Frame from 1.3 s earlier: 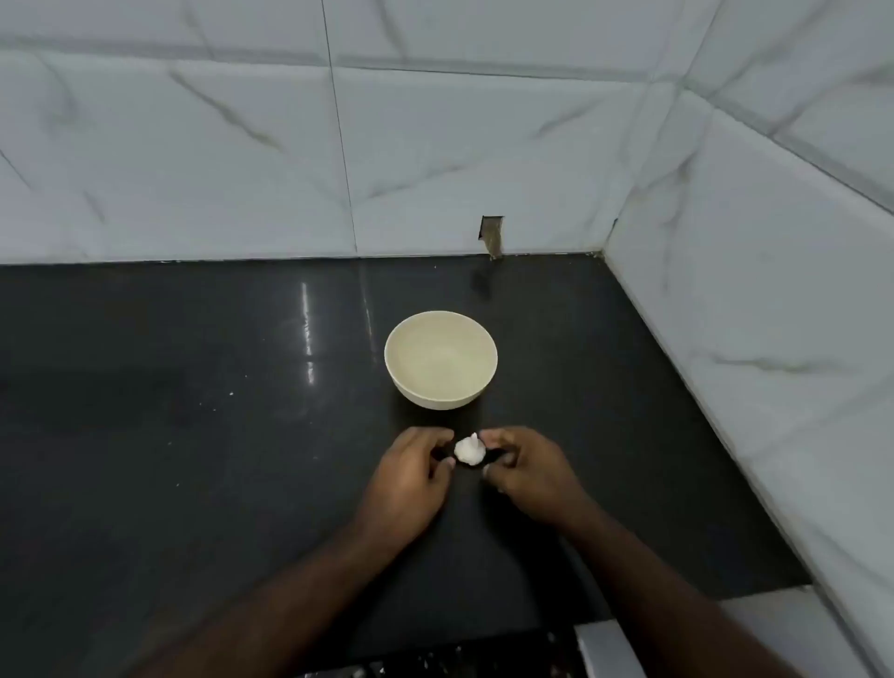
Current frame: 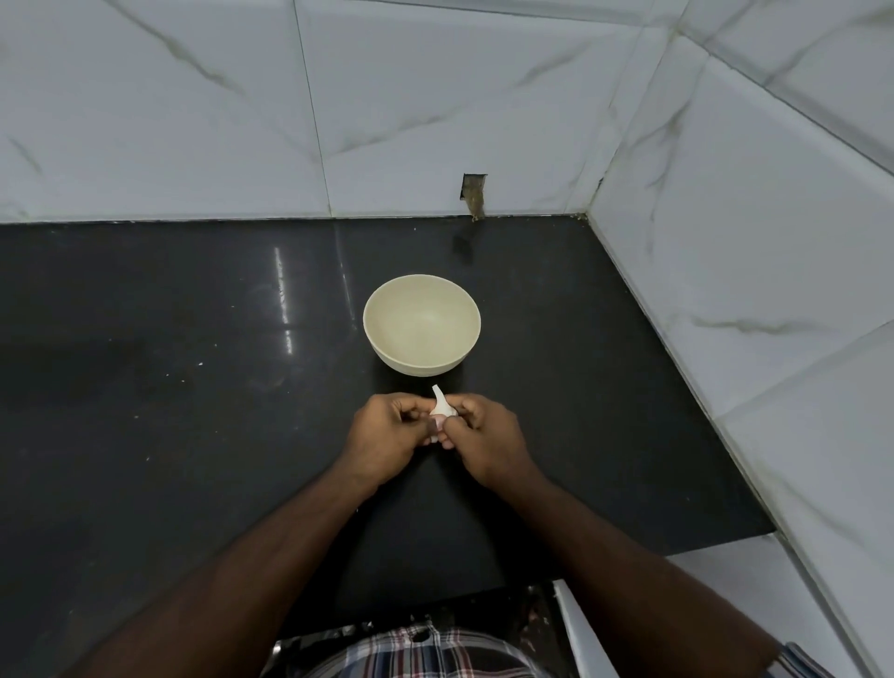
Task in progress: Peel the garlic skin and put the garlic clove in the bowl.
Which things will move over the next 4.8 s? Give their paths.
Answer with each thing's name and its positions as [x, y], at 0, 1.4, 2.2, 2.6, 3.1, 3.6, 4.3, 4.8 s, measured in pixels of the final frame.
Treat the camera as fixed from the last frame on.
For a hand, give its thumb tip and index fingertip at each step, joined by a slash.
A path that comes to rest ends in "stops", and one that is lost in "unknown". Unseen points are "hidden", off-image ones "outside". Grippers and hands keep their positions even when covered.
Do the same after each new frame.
white garlic bulb: [443, 411] [472, 423] [527, 397] [539, 404] [499, 395] [465, 409] stops
curved garlic clove: hidden hidden [464, 427] [468, 425] [467, 454] stops
slim garlic clove: hidden hidden hidden hidden hidden [493, 418] [502, 445] [502, 445]
left hand: [443, 422]/[449, 411] [464, 426]/[461, 403] [459, 419]/[463, 396] [461, 420]/[467, 400] [476, 413]/[473, 388] [468, 414]/[466, 398] [466, 422]/[465, 401] [472, 422]/[471, 403]
right hand: [450, 420]/[433, 411] [461, 414]/[461, 409] [504, 404]/[507, 397] [524, 419]/[516, 401] [494, 414]/[488, 389] [488, 408]/[484, 407] [473, 420]/[464, 403] [476, 423]/[464, 410]

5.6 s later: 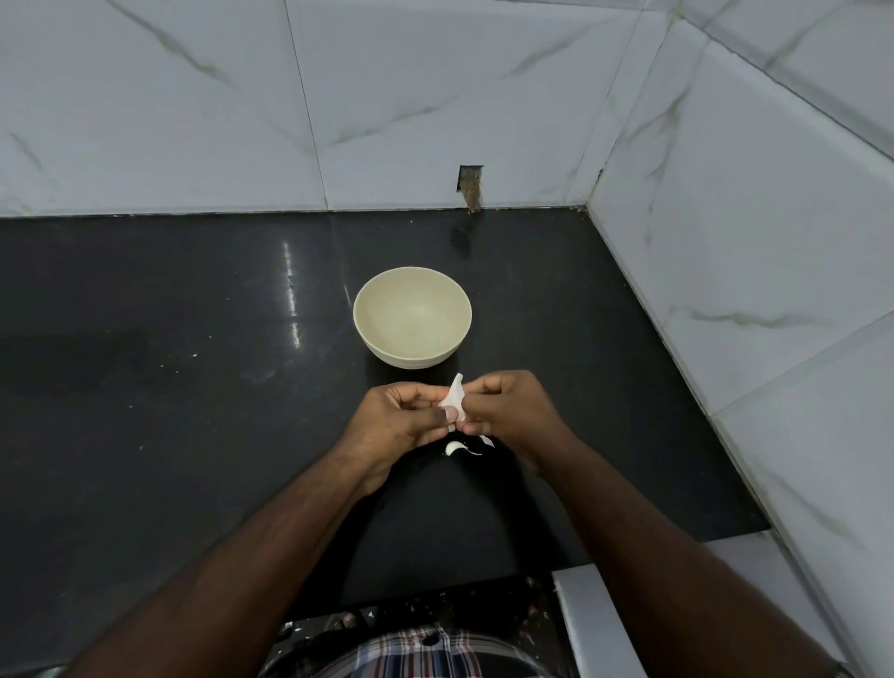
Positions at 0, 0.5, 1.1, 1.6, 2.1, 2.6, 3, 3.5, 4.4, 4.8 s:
white garlic bulb: [454, 401] [458, 397] [458, 395] [449, 398] [436, 400] [435, 408] [442, 407] [448, 407] [455, 396] [455, 398]
papery white garlic skin: hidden hidden [480, 385] [502, 372] [513, 385] [517, 387] [496, 381] [575, 361] stops
right hand: [467, 410]/[455, 407] [470, 385]/[466, 394] [473, 401]/[466, 390] [516, 388]/[501, 372] [529, 388]/[513, 383] [532, 383]/[514, 375] [519, 396]/[500, 382] [523, 395]/[515, 375] [453, 409]/[455, 397] [462, 410]/[457, 397]

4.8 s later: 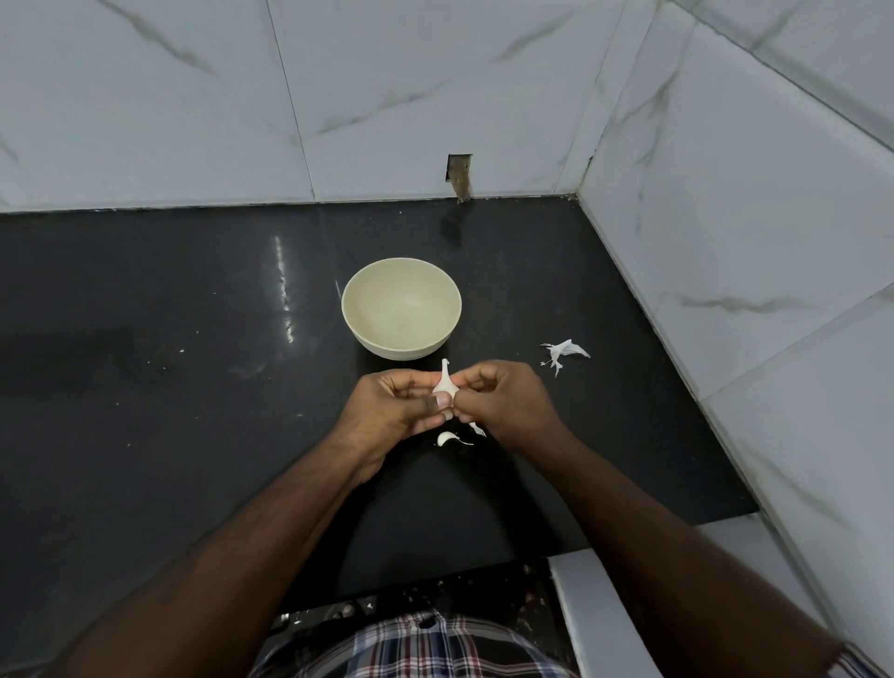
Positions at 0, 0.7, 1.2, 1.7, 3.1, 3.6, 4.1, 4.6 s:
white garlic bulb: [446, 389] [451, 391] [441, 395] [449, 390] [461, 388] [457, 391] [467, 394] [475, 395]
right hand: [453, 401]/[448, 388] [463, 398]/[453, 391] [478, 400]/[471, 389] [446, 406]/[448, 388] [461, 401]/[460, 386] [458, 397]/[457, 389] [463, 397]/[462, 392] [482, 391]/[472, 386]

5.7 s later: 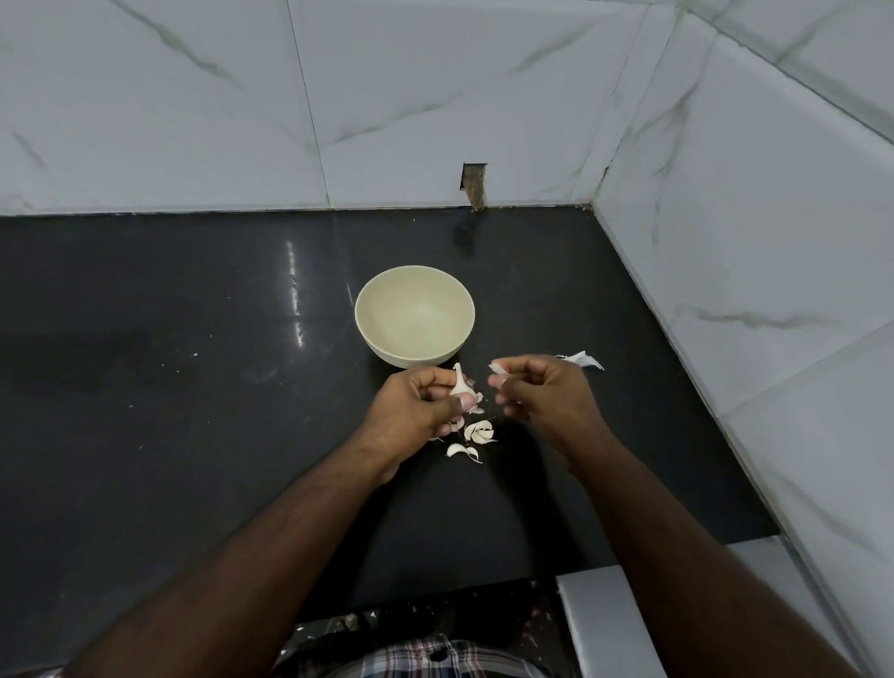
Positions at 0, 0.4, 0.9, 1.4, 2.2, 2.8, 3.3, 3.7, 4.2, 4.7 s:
left hand: [473, 399]/[470, 387] [467, 404]/[458, 389] [461, 402]/[464, 391] [455, 400]/[457, 389] [464, 399]/[475, 391] [459, 402]/[467, 398] [463, 409]/[461, 395] [465, 407]/[464, 395] [466, 416]/[464, 403] [466, 416]/[464, 403]
right hand: [496, 378]/[492, 374] [562, 385]/[548, 358] [464, 407]/[461, 392] [465, 404]/[462, 389] [467, 407]/[464, 392] [480, 414]/[466, 396] [465, 402]/[463, 395] [473, 406]/[465, 397] [470, 412]/[470, 406] [473, 408]/[468, 405]

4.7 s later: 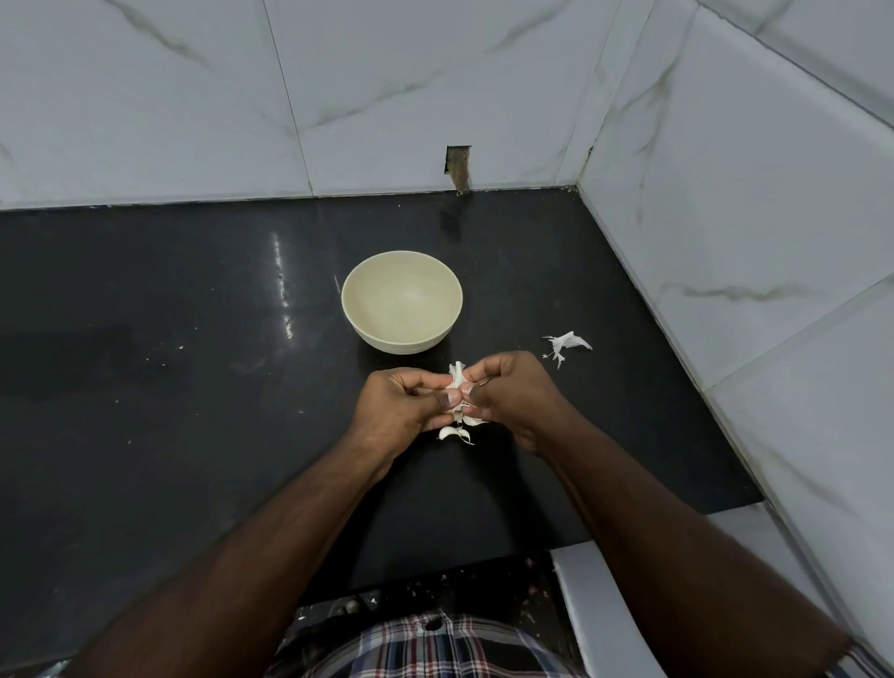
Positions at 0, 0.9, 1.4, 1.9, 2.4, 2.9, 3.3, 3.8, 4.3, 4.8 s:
white garlic bulb: [458, 386] [457, 383] [455, 381] [444, 384] [452, 380] [454, 383] [459, 376] [435, 368] [447, 377] [459, 381]
left hand: [457, 397]/[454, 384] [459, 389]/[455, 382] [450, 384]/[455, 374] [442, 387]/[445, 378] [450, 387]/[446, 379] [448, 384]/[454, 374] [459, 386]/[463, 365] [438, 371]/[440, 361] [448, 381]/[452, 366] [463, 391]/[465, 376]
right hand: [463, 390]/[458, 387] [461, 388]/[461, 380] [482, 396]/[462, 380] [477, 393]/[467, 373] [446, 390]/[449, 377] [459, 378]/[455, 378] [463, 374]/[461, 378] [471, 381]/[469, 388] [551, 362]/[542, 361] [471, 381]/[455, 369]

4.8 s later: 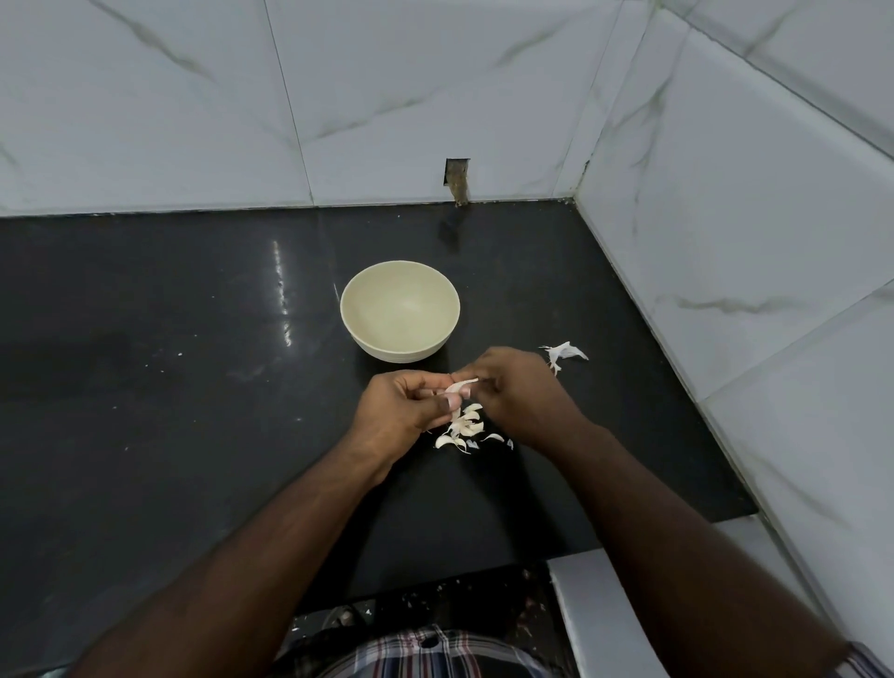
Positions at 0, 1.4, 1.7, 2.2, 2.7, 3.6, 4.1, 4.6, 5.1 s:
left hand: [459, 401]/[461, 386] [445, 385]/[445, 376] [440, 382]/[440, 377] [436, 380]/[438, 377] [440, 379]/[431, 385] [438, 381]/[442, 381] [437, 388]/[441, 371] [444, 394]/[449, 376] [435, 393]/[444, 379]
right hand: [467, 390]/[452, 378] [446, 400]/[445, 379] [448, 388]/[447, 382] [481, 375]/[468, 357] [452, 385]/[453, 385] [442, 393]/[438, 377] [448, 380]/[443, 375] [454, 391]/[448, 381] [465, 385]/[458, 378]

